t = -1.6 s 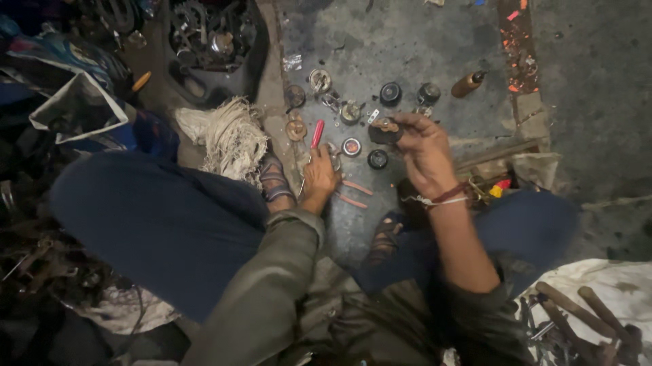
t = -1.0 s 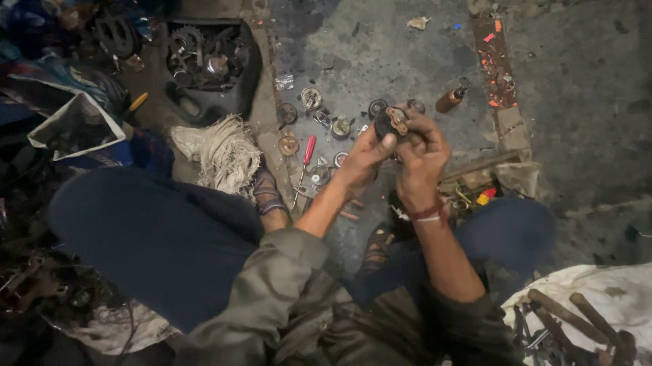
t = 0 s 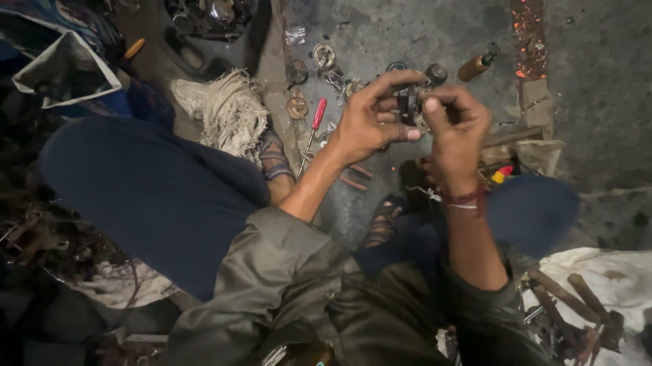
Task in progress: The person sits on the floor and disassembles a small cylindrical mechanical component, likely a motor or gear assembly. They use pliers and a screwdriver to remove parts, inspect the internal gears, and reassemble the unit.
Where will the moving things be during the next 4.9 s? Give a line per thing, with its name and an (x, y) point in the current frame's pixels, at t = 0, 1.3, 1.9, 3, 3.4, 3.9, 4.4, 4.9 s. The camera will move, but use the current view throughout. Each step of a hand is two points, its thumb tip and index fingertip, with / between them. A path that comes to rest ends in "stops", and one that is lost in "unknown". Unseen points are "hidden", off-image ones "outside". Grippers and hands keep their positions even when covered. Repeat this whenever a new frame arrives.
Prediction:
left hand: (416, 136)/(417, 76) (399, 103)/(413, 102) (393, 96)/(412, 100) (393, 98)/(414, 100) (400, 102)/(414, 105) (397, 97)/(413, 105) (400, 100)/(415, 103) (397, 90)/(414, 109)
right hand: (427, 101)/(427, 100) (416, 103)/(424, 108) (414, 112)/(417, 100) (416, 105)/(420, 102) (419, 104)/(425, 107) (419, 109)/(421, 103) (420, 101)/(428, 109) (420, 102)/(426, 109)

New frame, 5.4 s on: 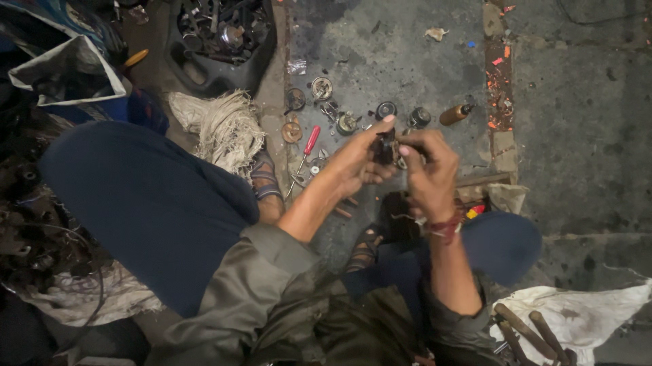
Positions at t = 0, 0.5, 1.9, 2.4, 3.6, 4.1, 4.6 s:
right hand: (405, 147)/(405, 140) (411, 146)/(412, 140) (414, 145)/(416, 138) (411, 147)/(412, 136) (408, 147)/(408, 137) (412, 142)/(414, 129) (408, 142)/(406, 139)

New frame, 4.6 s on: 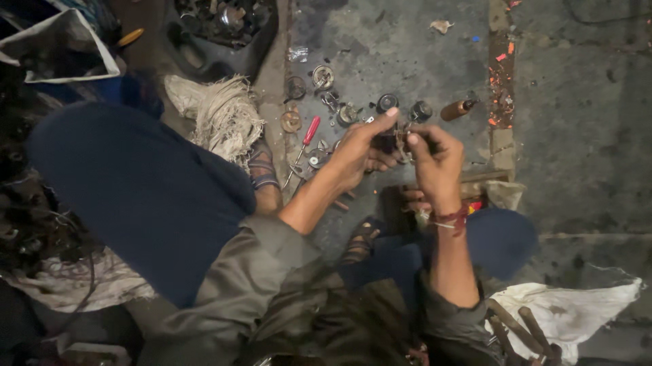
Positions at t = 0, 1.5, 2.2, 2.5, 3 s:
black cylindrical component with rusty metal plate: (393, 141) (383, 129) (385, 138) (386, 140) (398, 140)
left hand: (387, 112)/(399, 140) (369, 108)/(394, 122) (383, 123)/(399, 132) (388, 123)/(401, 134) (390, 125)/(405, 130)
right hand: (410, 136)/(408, 133) (407, 141)/(404, 127) (394, 146)/(400, 129) (397, 146)/(401, 134) (405, 147)/(411, 136)

